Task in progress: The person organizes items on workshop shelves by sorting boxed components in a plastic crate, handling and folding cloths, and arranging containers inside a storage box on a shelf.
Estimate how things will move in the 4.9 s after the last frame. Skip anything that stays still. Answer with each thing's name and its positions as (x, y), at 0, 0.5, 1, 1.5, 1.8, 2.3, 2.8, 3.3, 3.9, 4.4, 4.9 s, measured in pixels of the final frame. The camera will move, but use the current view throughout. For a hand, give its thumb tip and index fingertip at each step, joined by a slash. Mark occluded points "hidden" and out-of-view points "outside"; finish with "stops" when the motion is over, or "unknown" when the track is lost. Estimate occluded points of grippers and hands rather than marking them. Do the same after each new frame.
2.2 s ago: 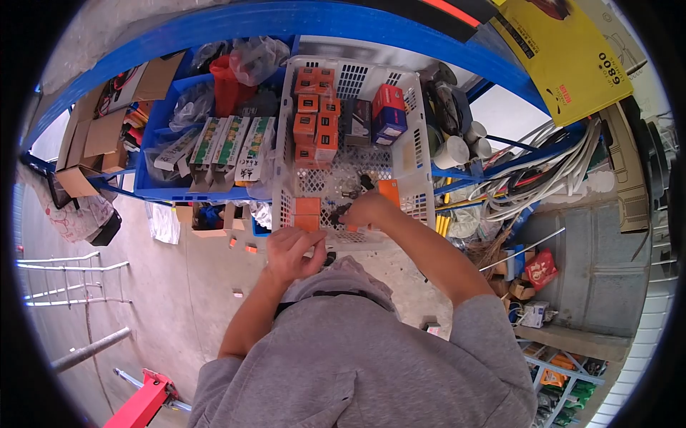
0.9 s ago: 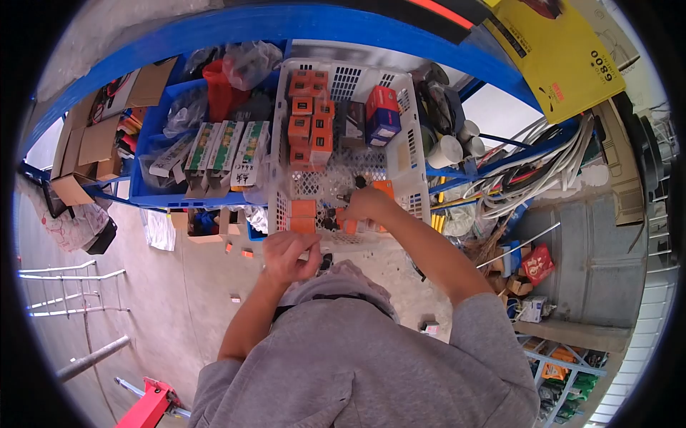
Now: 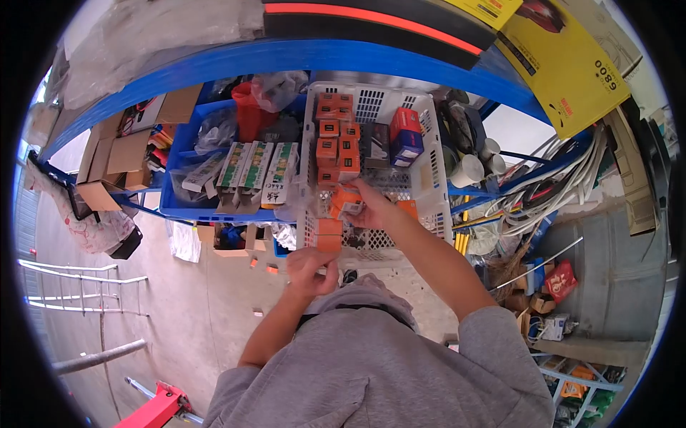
small orange box: (344, 200) (342, 200) (329, 198) stops
long orange box: (407, 210) (407, 210) (407, 210) (407, 210) (407, 210) (407, 210) (407, 210) (407, 210) (409, 232) (407, 202) (412, 188)
white and green carton: (279, 173) (279, 173) (279, 173) (279, 173) (279, 173) (279, 173) (279, 173) (279, 173) (279, 173) (279, 173) (275, 156)
left hand: (330, 259)/(333, 255) (332, 256)/(334, 254) (335, 254)/(337, 252) (331, 251)/(336, 249) (331, 249)/(336, 247) (332, 248)/(337, 246) (333, 248)/(337, 247) (331, 249)/(336, 248) (338, 249)/(340, 247) (266, 217)/(263, 208) (261, 153)/(263, 140)
right hand: (349, 178)/(340, 194) (343, 182)/(333, 190) (342, 180)/(331, 189) (366, 222)/(360, 208) (371, 223)/(364, 212) (373, 212)/(372, 203) (371, 198)/(372, 185) (376, 203)/(377, 195) (396, 215)/(397, 202) (396, 179)/(408, 164) (388, 218)/(392, 198)

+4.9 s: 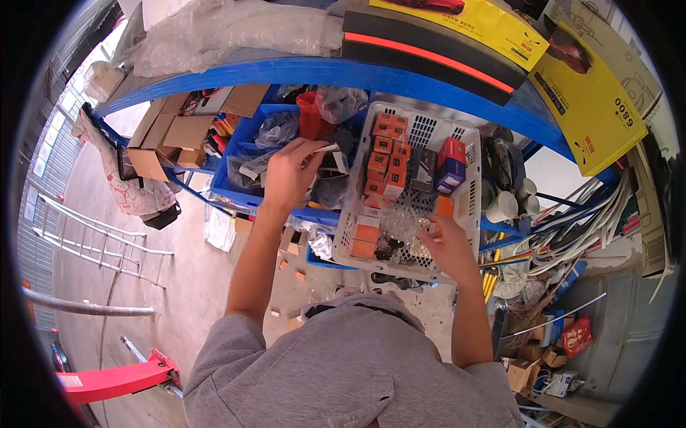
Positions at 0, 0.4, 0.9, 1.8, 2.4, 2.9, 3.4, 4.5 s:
white and green carton: (330, 160) (328, 143) (389, 209) (434, 240) (415, 226) (425, 208) (419, 233) (426, 206)
dark gray box: (423, 170) (423, 170) (423, 170) (423, 170) (423, 170) (423, 170) (426, 163) (454, 242)
left hand: (320, 154)/(324, 144) (296, 142)/(298, 129) (364, 227)/(376, 215) (389, 261)/(394, 252) (403, 272)/(409, 260) (328, 196)/(327, 187) (317, 185)/(305, 164) (430, 231)/(427, 209)
right hand: (421, 234)/(428, 217) (350, 223)/(349, 201) (411, 243)/(408, 225) (449, 233)/(452, 232) (422, 226)/(434, 229) (409, 220)/(432, 207) (413, 180)/(427, 180) (466, 242)/(471, 241)

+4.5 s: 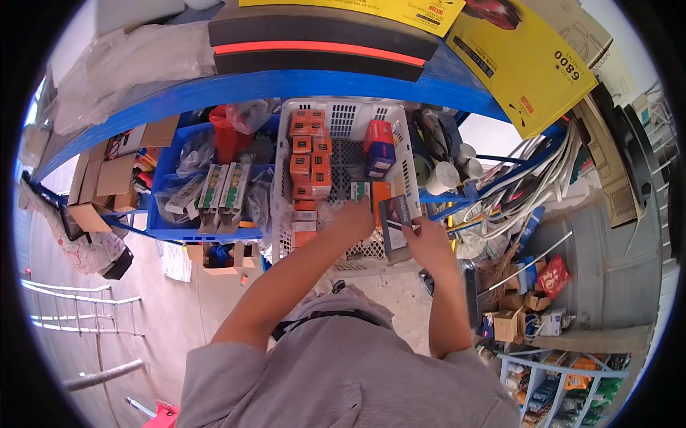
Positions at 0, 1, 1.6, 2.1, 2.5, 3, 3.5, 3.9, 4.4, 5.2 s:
white and green carton: (360, 196) (358, 151) stops
white and green carton: (234, 188) (234, 188) (234, 188) (231, 183) (289, 168) (352, 152) (339, 151) stops
white and green carton: (212, 188) (212, 188) (212, 188) (212, 188) (212, 188) (212, 188) (210, 186) (213, 182) (220, 201) (318, 164)
dark gray box: (397, 228) (383, 222) (356, 216) stops
left hand: (369, 222)/(362, 199) (360, 143)/(355, 142) (240, 214)/(230, 201) (235, 202)/(212, 189) (290, 197)/(262, 171) (354, 257)/(347, 216) (218, 207)/(201, 192) (216, 200)/(198, 185) (232, 206)/(207, 203) (322, 207)/(307, 173)
right hand: (408, 227)/(413, 224) (399, 218)/(403, 218) (360, 227)/(366, 222) (311, 230)/(314, 217) (302, 197)/(295, 187) (355, 151)/(356, 148) (347, 159)/(351, 157) (319, 190)/(325, 186) (279, 215)/(279, 212) (319, 195)/(316, 186)

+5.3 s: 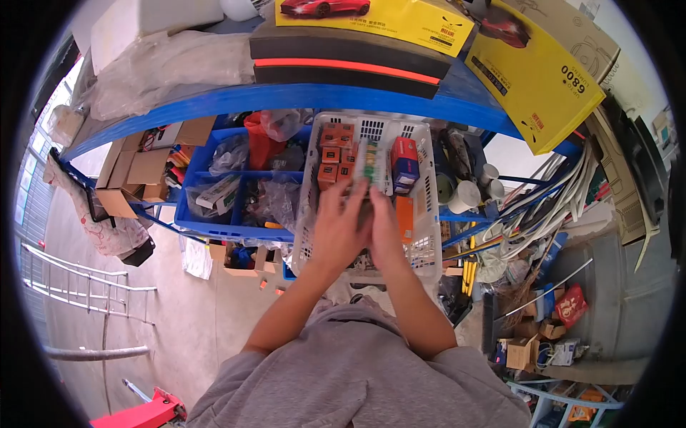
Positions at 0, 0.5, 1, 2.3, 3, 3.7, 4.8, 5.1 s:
white and green carton: (370, 168) (376, 190) (383, 181) stops
white and green carton: (218, 193) (218, 193) (213, 193) (364, 159) (368, 153) stops
clear plastic bag: hidden hidden hidden (201, 197) (238, 191) (423, 240) hidden hidden
left hand: (368, 215)/(363, 179) (324, 252)/(324, 233) (216, 205)/(202, 193) (304, 248)/(292, 227) (227, 194)/(230, 186) (351, 219)/(352, 212) (279, 268)/(274, 280) (299, 268)/(300, 268)
right hand: (378, 188)/(363, 188) (382, 178)/(378, 181) (379, 199)/(373, 198) (374, 169)/(372, 170) (368, 229)/(369, 217) (431, 250)/(429, 245) (451, 258)/(460, 244) (400, 241)/(406, 225)

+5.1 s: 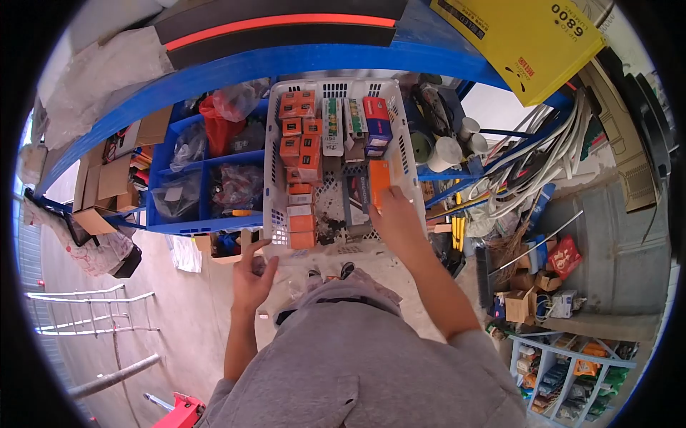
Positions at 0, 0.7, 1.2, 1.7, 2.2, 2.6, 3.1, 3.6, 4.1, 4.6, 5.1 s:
white plastic crate: (343, 169) (338, 168) (336, 146) (337, 133) stops
clear plastic bag: hidden (404, 195) hidden hidden hidden (312, 262) (323, 294) (316, 318) (294, 318) (292, 316) (278, 305)
left hand: (272, 256)/(273, 256) (294, 268)/(279, 259) (285, 221)/(275, 211) (283, 194)/(271, 184) (296, 226)/(306, 245) (303, 269)/(297, 256) (310, 297)/(308, 296) (312, 327)/(304, 321) (292, 318)/(291, 317) (291, 313)/(286, 315) (296, 326)/(293, 328)
right hand: (377, 211)/(382, 193) (399, 208)/(412, 181) (415, 190)/(413, 193) (410, 166)/(406, 175) (312, 253)/(310, 241) (311, 261)/(309, 254) (318, 289)/(316, 283) (312, 321)/(310, 318) (292, 322)/(289, 318) (306, 312)/(307, 311) (328, 316)/(329, 315)

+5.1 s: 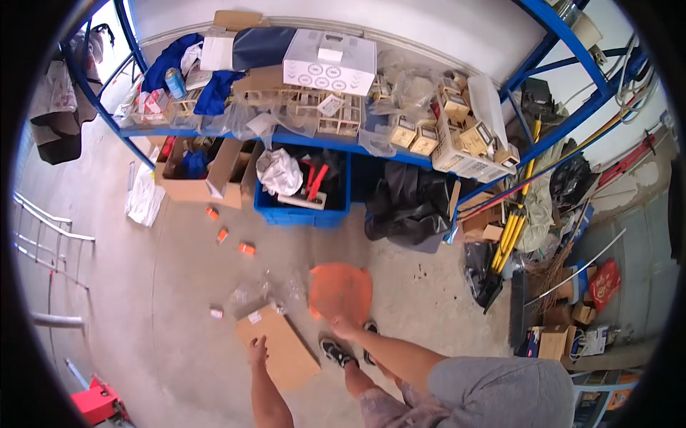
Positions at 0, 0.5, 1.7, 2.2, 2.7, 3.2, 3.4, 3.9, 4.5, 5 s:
orange plastic stool: (341, 293) (343, 283) (395, 315) (391, 310) stops
left hand: (266, 329)/(260, 331) (300, 357)/(296, 358) (302, 411)/(293, 407) (260, 422)/(256, 412) (187, 341)/(190, 331) (114, 244)/(118, 235) (92, 211)/(98, 200) (76, 158)/(82, 149) (105, 107)/(112, 95) (136, 101)/(142, 83)
right hand: (333, 321)/(334, 321) (366, 297)/(374, 296) (369, 334)/(378, 331) (298, 375)/(300, 368) (262, 296)/(266, 294) (148, 238)/(152, 235) (113, 201)/(116, 201) (95, 155)/(101, 154) (110, 124)/(114, 126) (136, 134)/(143, 134)

